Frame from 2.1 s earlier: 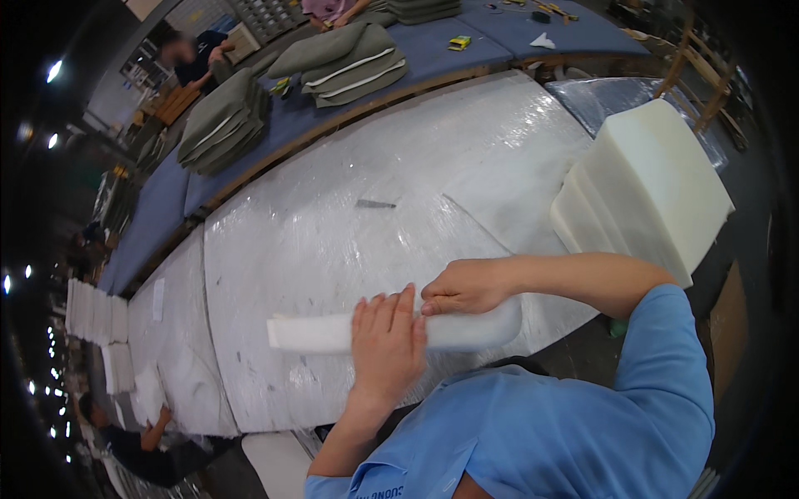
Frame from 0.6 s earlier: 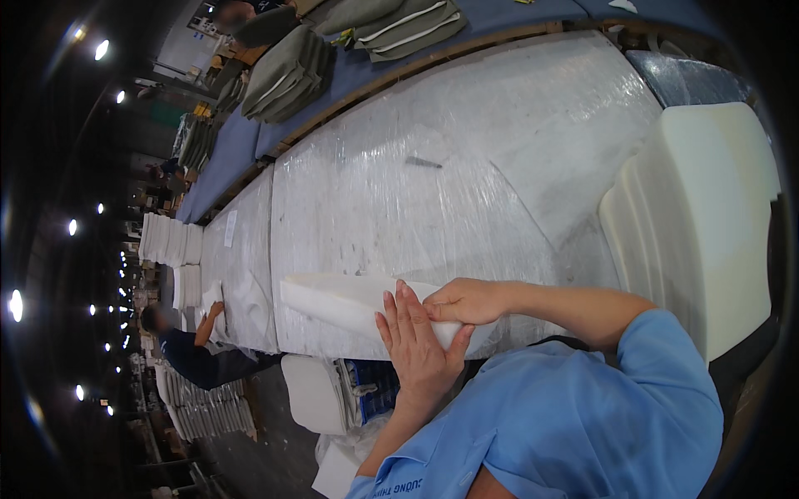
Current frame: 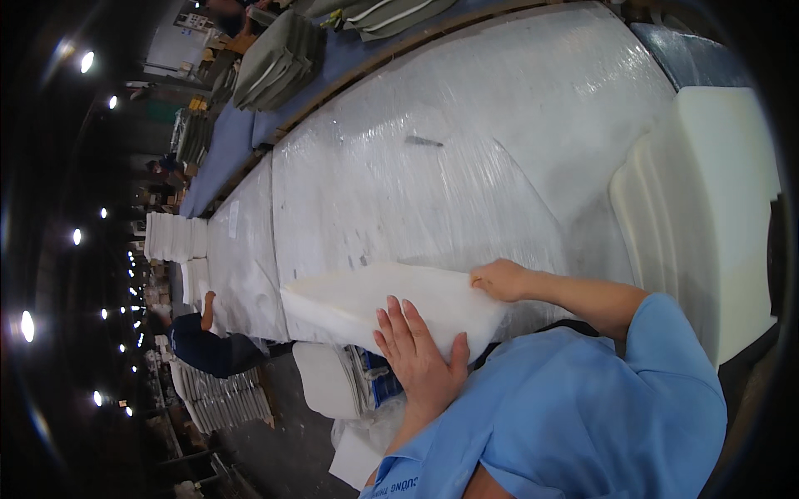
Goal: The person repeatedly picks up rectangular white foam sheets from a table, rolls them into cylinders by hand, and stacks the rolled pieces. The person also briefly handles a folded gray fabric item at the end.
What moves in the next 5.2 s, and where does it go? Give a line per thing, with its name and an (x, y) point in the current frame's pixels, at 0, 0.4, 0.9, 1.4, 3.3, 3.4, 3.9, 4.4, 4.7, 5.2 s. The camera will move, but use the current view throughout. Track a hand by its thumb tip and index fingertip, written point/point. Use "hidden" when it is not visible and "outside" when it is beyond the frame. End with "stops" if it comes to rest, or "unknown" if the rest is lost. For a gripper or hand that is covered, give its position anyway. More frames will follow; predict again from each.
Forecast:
white batting-wrapped foam pad: (393, 303) (394, 303) (388, 315) (384, 317) (378, 328) (380, 323) (380, 316) (382, 318) (381, 316) (394, 315)
left hand: (463, 335)/(404, 304) (463, 340)/(394, 311) (451, 356)/(369, 331) (444, 355)/(364, 334) (447, 347)/(385, 323) (450, 345)/(385, 323) (454, 341)/(383, 320) (452, 336)/(383, 316) (442, 341)/(380, 316) (450, 356)/(437, 306)
right hand: (466, 289)/(472, 291) (448, 311)/(460, 305) (437, 312)/(447, 309) (413, 311)/(430, 312) (402, 295)/(413, 302) (402, 304)/(408, 304) (410, 293)/(415, 289) (405, 297)/(413, 297) (410, 304)/(415, 300) (456, 256)/(457, 259)

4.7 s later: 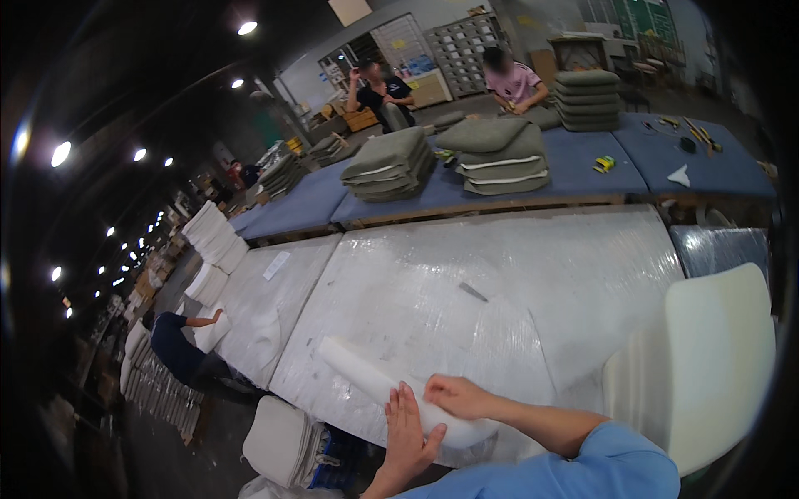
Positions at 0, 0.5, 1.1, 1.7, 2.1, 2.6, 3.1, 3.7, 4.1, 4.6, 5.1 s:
white batting-wrapped foam pad: (404, 393) (422, 391) (463, 388) (458, 422) (448, 432) (430, 431) (429, 434) (435, 439) (447, 437) (414, 433) (423, 435)
left hand: (445, 427)/(407, 390) (448, 439)/(458, 397) (407, 366)/(414, 344) (382, 411)/(384, 382) (363, 417)/(367, 384) (384, 418)/(376, 386) (378, 414)/(359, 384) (385, 411)/(377, 388) (386, 415)/(377, 390) (374, 421)/(346, 388) (376, 419)/(342, 386)
right hand: (429, 394)/(432, 395) (476, 376)/(474, 380) (530, 451)/(547, 437) (534, 447)/(540, 433) (543, 463)/(547, 445) (429, 404)/(440, 406) (370, 405)/(387, 415) (388, 403)/(393, 409) (425, 407)/(436, 408) (380, 383)/(392, 399) (388, 402)/(404, 408)

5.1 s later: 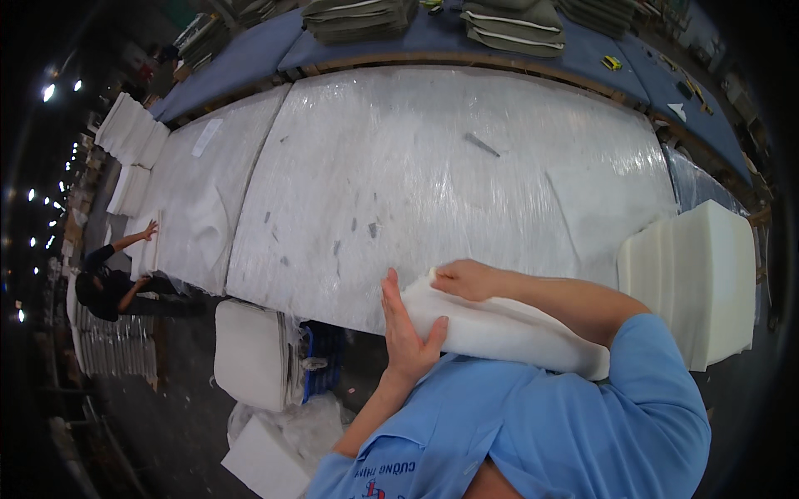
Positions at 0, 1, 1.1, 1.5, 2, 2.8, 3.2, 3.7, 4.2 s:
white batting-wrapped foam pad: (502, 327) (514, 328) (513, 328) (526, 325) (523, 314) (505, 296) (506, 290) (584, 275) (509, 294)
left hand: (440, 319)/(381, 280) (434, 317)/(435, 302) (432, 316)/(434, 302) (427, 308)/(431, 299) (432, 285)/(433, 284) (560, 340)/(582, 279) (557, 313)/(555, 293) (503, 276)/(493, 245) (417, 300)/(417, 269)
right hand: (430, 288)/(445, 292) (496, 286)/(498, 289) (495, 300)/(497, 301) (559, 257)/(561, 262) (594, 345)/(596, 343) (546, 328)/(551, 299) (554, 319)/(558, 293) unknown

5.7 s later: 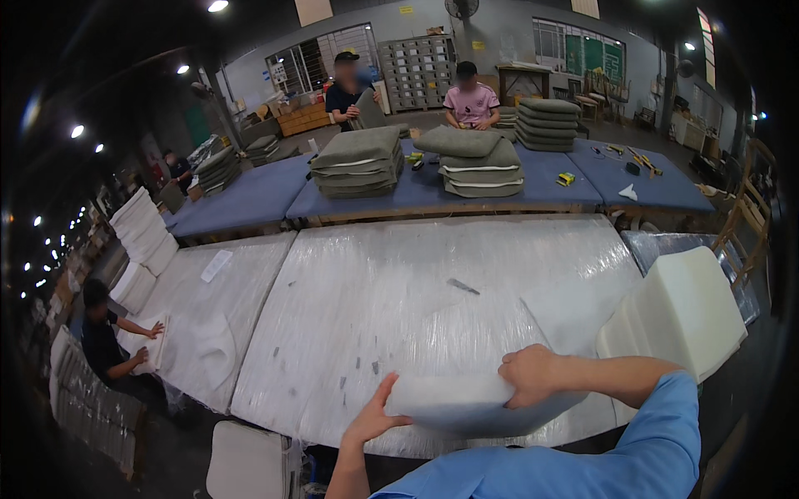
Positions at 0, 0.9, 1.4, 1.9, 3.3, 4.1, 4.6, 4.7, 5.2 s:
white batting-wrapped foam pad: (484, 402) (497, 416) (497, 417) (490, 417) (499, 417) (505, 419) (493, 419) stops
left hand: (411, 419)/(396, 379) (412, 414)/(409, 395) (421, 412)/(416, 399) (429, 413)/(406, 390) (447, 419)/(396, 386) (442, 420)/(434, 404) (413, 414)/(431, 395) (412, 416)/(426, 387) (445, 433)/(397, 389)
right hand: (509, 407)/(516, 379) (481, 345)/(482, 350) (417, 373)/(449, 396) (398, 399)/(429, 408) (437, 390)/(444, 402) (453, 372)/(454, 379) (464, 417)/(474, 390) (455, 429)/(464, 397) (411, 425)/(440, 413)

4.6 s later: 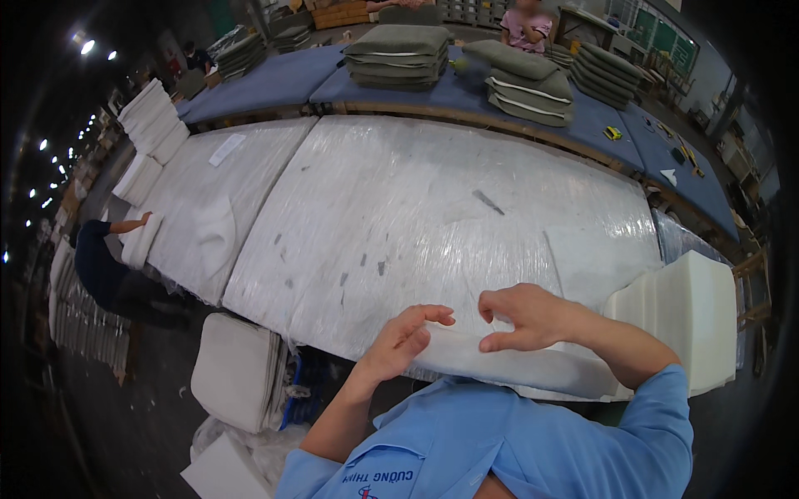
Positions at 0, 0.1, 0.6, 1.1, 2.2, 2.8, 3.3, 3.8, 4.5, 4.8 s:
white batting-wrapped foam pad: (509, 358) (512, 356) (507, 360) (509, 367) (518, 360) (517, 356) (505, 354) (526, 349) (523, 351) (507, 349)
left hand: (426, 333)/(446, 313) (426, 336)/(443, 303) (453, 362)/(409, 298) (447, 355)/(430, 314) (511, 358)/(515, 337) (511, 341)/(502, 338) (535, 370)/(543, 328) (535, 334)/(522, 332) (567, 344)/(529, 307) (562, 349)/(533, 308)
right hand: (481, 348)/(494, 318) (468, 361)/(482, 323) (419, 344)/(450, 335) (466, 318)/(475, 329) (531, 346)/(532, 336) (523, 337)/(528, 340) (523, 335)/(517, 327) (556, 341)/(549, 323) (525, 339)/(515, 350) (520, 345)/(518, 349)

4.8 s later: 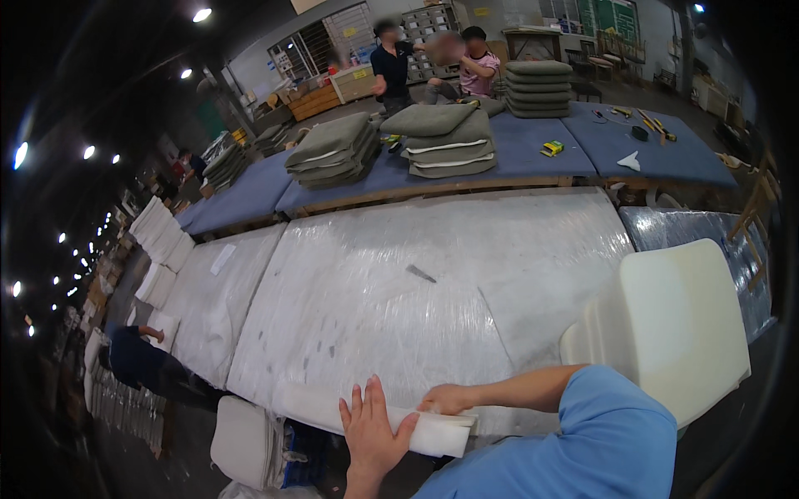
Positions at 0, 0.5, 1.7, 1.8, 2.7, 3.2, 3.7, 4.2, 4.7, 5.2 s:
white batting-wrapped foam pad: (377, 417) (372, 427) (367, 417) (368, 419) (379, 411) (407, 396) (390, 380) (324, 396) (324, 412) (329, 417)
left hand: (414, 418)/(370, 383) (412, 417)/(370, 382) (409, 414)/(402, 389) (409, 414)/(405, 392) (313, 377)/(305, 364) (330, 414)/(331, 374) (311, 381)/(311, 350) (340, 409)/(345, 389) (337, 445)/(340, 397) (287, 421)/(290, 409)
right hand: (414, 412)/(423, 415) (423, 365)/(423, 374) (428, 440)/(438, 416) (427, 434)/(440, 418) (442, 387)/(436, 389) (499, 373)/(495, 373) (479, 398)/(471, 386) (471, 444)/(476, 449) (426, 404)/(427, 407) (360, 431)/(375, 427)

